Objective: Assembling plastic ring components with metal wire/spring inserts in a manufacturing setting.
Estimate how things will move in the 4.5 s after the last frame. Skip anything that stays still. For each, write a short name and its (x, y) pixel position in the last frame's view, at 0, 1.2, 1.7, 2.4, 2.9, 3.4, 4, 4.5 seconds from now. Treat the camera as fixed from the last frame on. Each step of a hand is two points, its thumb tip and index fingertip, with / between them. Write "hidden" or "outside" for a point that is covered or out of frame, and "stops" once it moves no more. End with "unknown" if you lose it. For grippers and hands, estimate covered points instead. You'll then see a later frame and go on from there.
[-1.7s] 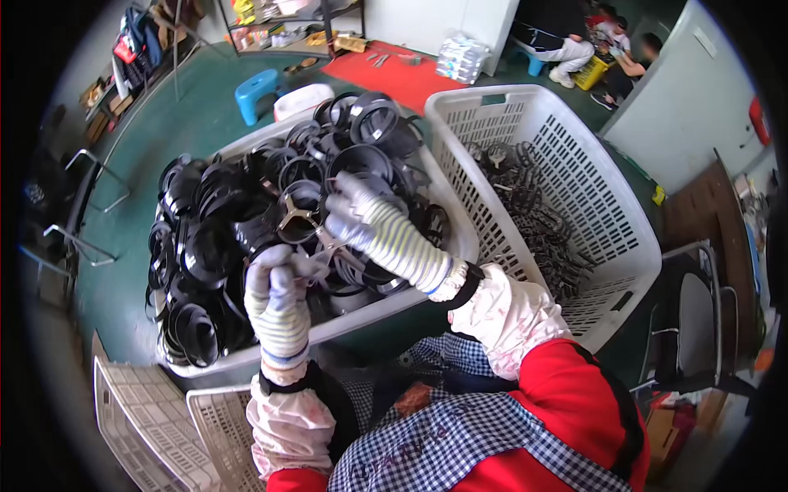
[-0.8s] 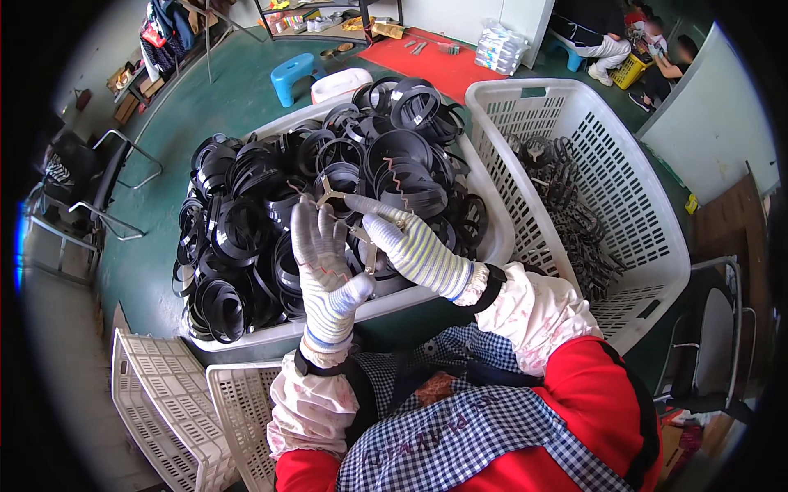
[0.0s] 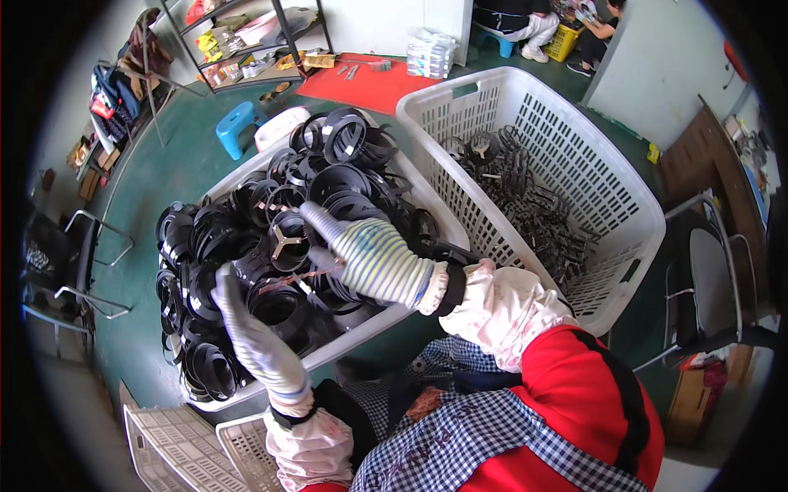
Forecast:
three-pronged metal wire rack: (299, 273) (279, 299) (258, 291) (309, 292) (295, 286) (298, 303) (291, 280) (277, 259)
black plastic ring: hidden (348, 234) (344, 224) (303, 247) (304, 285) (284, 271) (286, 277) (290, 296)
left hand: (245, 332)/(221, 276) (277, 352)/(243, 261) (232, 309)/(213, 274) (343, 302)/(269, 252) (305, 305)/(261, 263) (244, 292)/(273, 265) (250, 304)/(257, 267) (277, 296)/(290, 278)
right hand: (321, 256)/(311, 205) (313, 325)/(287, 312) (359, 230)/(362, 216) (346, 237)/(324, 243) (336, 289)/(298, 221) (326, 313)/(292, 248) (317, 276)/(304, 251) (320, 319)/(288, 287)

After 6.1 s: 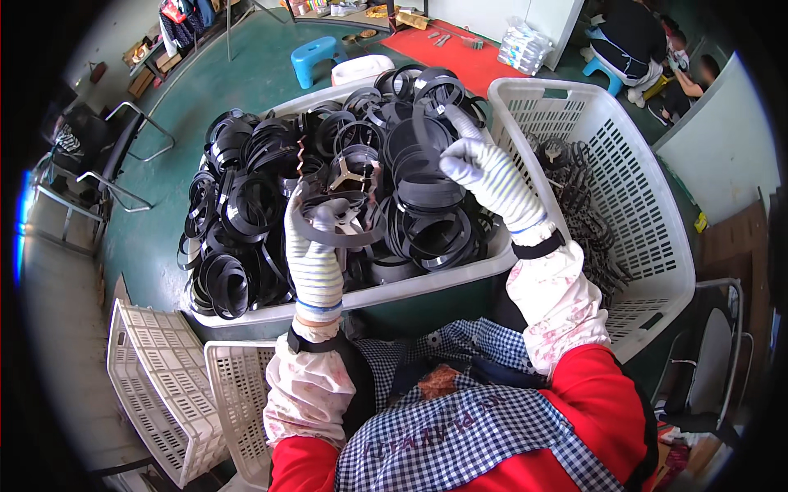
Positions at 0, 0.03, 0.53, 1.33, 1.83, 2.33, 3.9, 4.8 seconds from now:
three-pronged metal wire rack: (348, 216) (348, 217) (361, 203) (376, 216) (342, 205) (360, 204) (378, 213) (601, 188)
black plastic ring: (341, 220) (341, 221) (361, 223) (377, 232) (336, 220) (349, 225) (372, 227) (599, 190)
black plastic ring: (431, 138) (432, 135) (407, 159) (393, 204) (343, 187) (361, 194) (384, 206) (611, 180)
black plastic ring: hidden hidden hidden hidden (424, 183) (422, 159) (414, 186) (624, 171)
left hand: (322, 210)/(308, 186) (326, 211)/(305, 184) (358, 225)/(329, 187) (387, 232)/(351, 182) (322, 209)/(279, 178) (340, 216)/(303, 179) (372, 228)/(349, 183) (360, 219)/(315, 174)
right hand: (441, 168)/(437, 160) (444, 161)/(438, 154) (453, 153)/(414, 143) (416, 229)/(412, 229) (438, 182)/(437, 168) (449, 158)/(436, 157) (432, 192)/(407, 184) (635, 183)/(635, 183)

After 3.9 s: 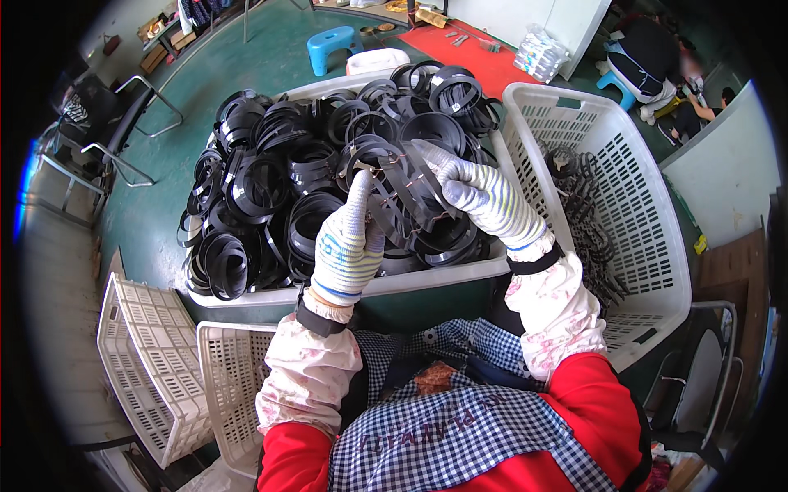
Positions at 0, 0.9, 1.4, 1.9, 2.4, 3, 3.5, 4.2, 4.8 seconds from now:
three-pronged metal wire rack: (389, 203) (608, 200) hidden hidden hidden hidden hidden hidden hidden
black plastic ring: (382, 216) (606, 203) hidden hidden hidden hidden hidden hidden hidden
black plastic ring: (396, 197) (618, 194) hidden hidden hidden hidden hidden hidden hidden
black plastic ring: (428, 178) (632, 186) hidden hidden hidden hidden hidden hidden hidden
three-pronged metal wire rack: (358, 163) (358, 163) (358, 163) (362, 163) (363, 147) (360, 197) (351, 182) (397, 205) (399, 238)
black plastic ring: hidden (391, 165) (391, 165) (370, 174) (350, 181) (370, 218) (354, 178) (457, 153) (443, 188)
left hand: (381, 217)/(363, 170) (371, 207)/(329, 158) (337, 191)/(304, 157) (300, 186)/(269, 162) (335, 186)/(297, 159) (324, 212)/(332, 151) (347, 205)/(301, 151) (358, 197)/(375, 173) (276, 192)/(311, 230)
right hand: (446, 186)/(421, 177) (641, 199)/(641, 199) (592, 216)/(595, 219) (401, 154)/(403, 142) (407, 93)/(405, 97) (434, 131)/(408, 121) (367, 223)/(378, 197) (467, 123)/(443, 120) (436, 144)/(416, 156)

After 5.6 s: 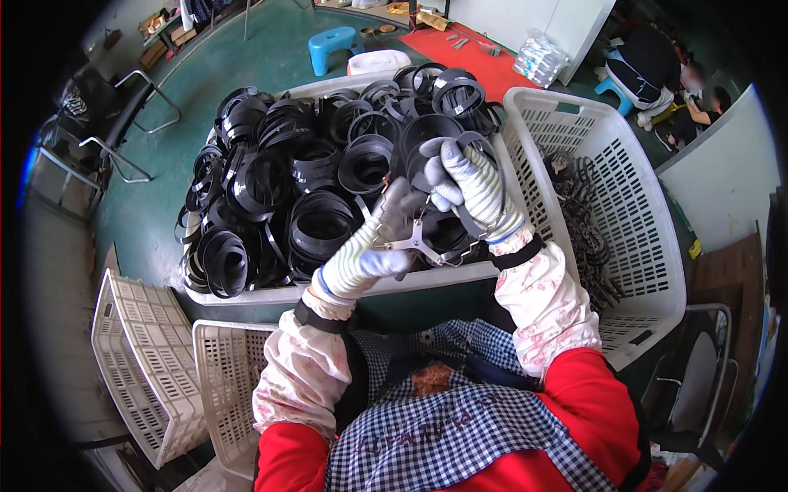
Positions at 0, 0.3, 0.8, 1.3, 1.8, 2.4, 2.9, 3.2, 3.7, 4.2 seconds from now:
three-pronged metal wire rack: (417, 237) (393, 211) (367, 207) (390, 205) (410, 236) (390, 206) (342, 204) (361, 185) (372, 207) (419, 244)
black plastic ring: (478, 187) (540, 149) (491, 197) (499, 186) (490, 219) (503, 169) (486, 242) (505, 234) (472, 274) (474, 200)
left hand: (397, 260)/(411, 177) (399, 229)/(385, 168) (380, 223)/(347, 162) (412, 262)/(357, 158) (418, 282)/(399, 180) (377, 206)/(365, 164) (329, 188)/(320, 159) (360, 192)/(332, 154) (369, 201)/(353, 158) (412, 246)/(421, 191)
right hand: (450, 142)/(422, 151) (517, 120)/(469, 114) (469, 140)/(442, 163) (487, 132)/(449, 141) (470, 169)/(454, 170) (485, 127)/(453, 143) (449, 188)/(427, 207) (472, 160)/(432, 155) (472, 186)/(434, 160) (464, 143)/(450, 154)

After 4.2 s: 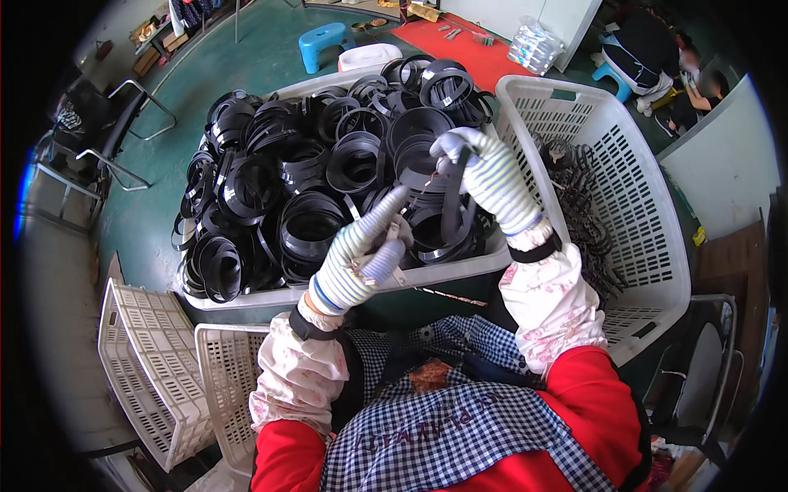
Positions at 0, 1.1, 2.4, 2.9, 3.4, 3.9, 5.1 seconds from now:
three-pronged metal wire rack: (400, 246) (343, 213) (365, 212) (350, 205) (356, 207) (382, 224) (349, 210)
black plastic ring: (456, 197) (478, 139) (475, 165) (447, 241) (490, 198) (454, 171) (354, 191)
left hand: (393, 248)/(399, 191) (291, 232)/(333, 161) (339, 222)/(344, 172) (387, 233)/(310, 165) (389, 260)/(312, 165) (409, 268)/(367, 176) (295, 202)/(347, 189)
right hand: (441, 138)/(428, 150) (507, 109)/(494, 103) (473, 131)/(440, 134) (454, 179)/(415, 175) (503, 149)/(468, 141) (447, 144)/(418, 152) (386, 235)/(376, 174)

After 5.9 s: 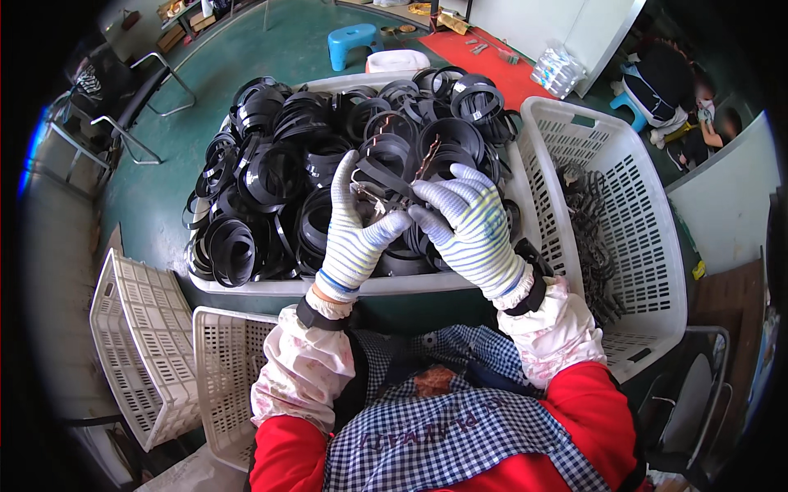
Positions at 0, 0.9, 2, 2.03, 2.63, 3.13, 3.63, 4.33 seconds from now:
three-pronged metal wire rack: (382, 197) (389, 216) (370, 196) (369, 196) (369, 195) (385, 197) (400, 210) (404, 219)
black plastic ring: (385, 182) (389, 216) (370, 193) (370, 193) (373, 194) (381, 202) (397, 212) (399, 221)
black plastic ring: hidden (453, 173) (453, 173) (453, 173) (454, 175) (462, 151) (458, 162) (459, 179)
left hand: (409, 221)/(351, 152) (317, 188)/(393, 176) (309, 180)/(360, 157) (309, 181)/(359, 157) (312, 182)/(355, 158) (378, 212)/(346, 154) (422, 249)/(378, 161) (419, 254)/(386, 165)
right hand: (416, 216)/(420, 188) (410, 216)/(405, 192) (456, 204)/(460, 188) (456, 204)/(460, 189) (459, 184)/(466, 169) (488, 154)/(484, 134) (500, 159)/(466, 152) (487, 203)/(479, 205)

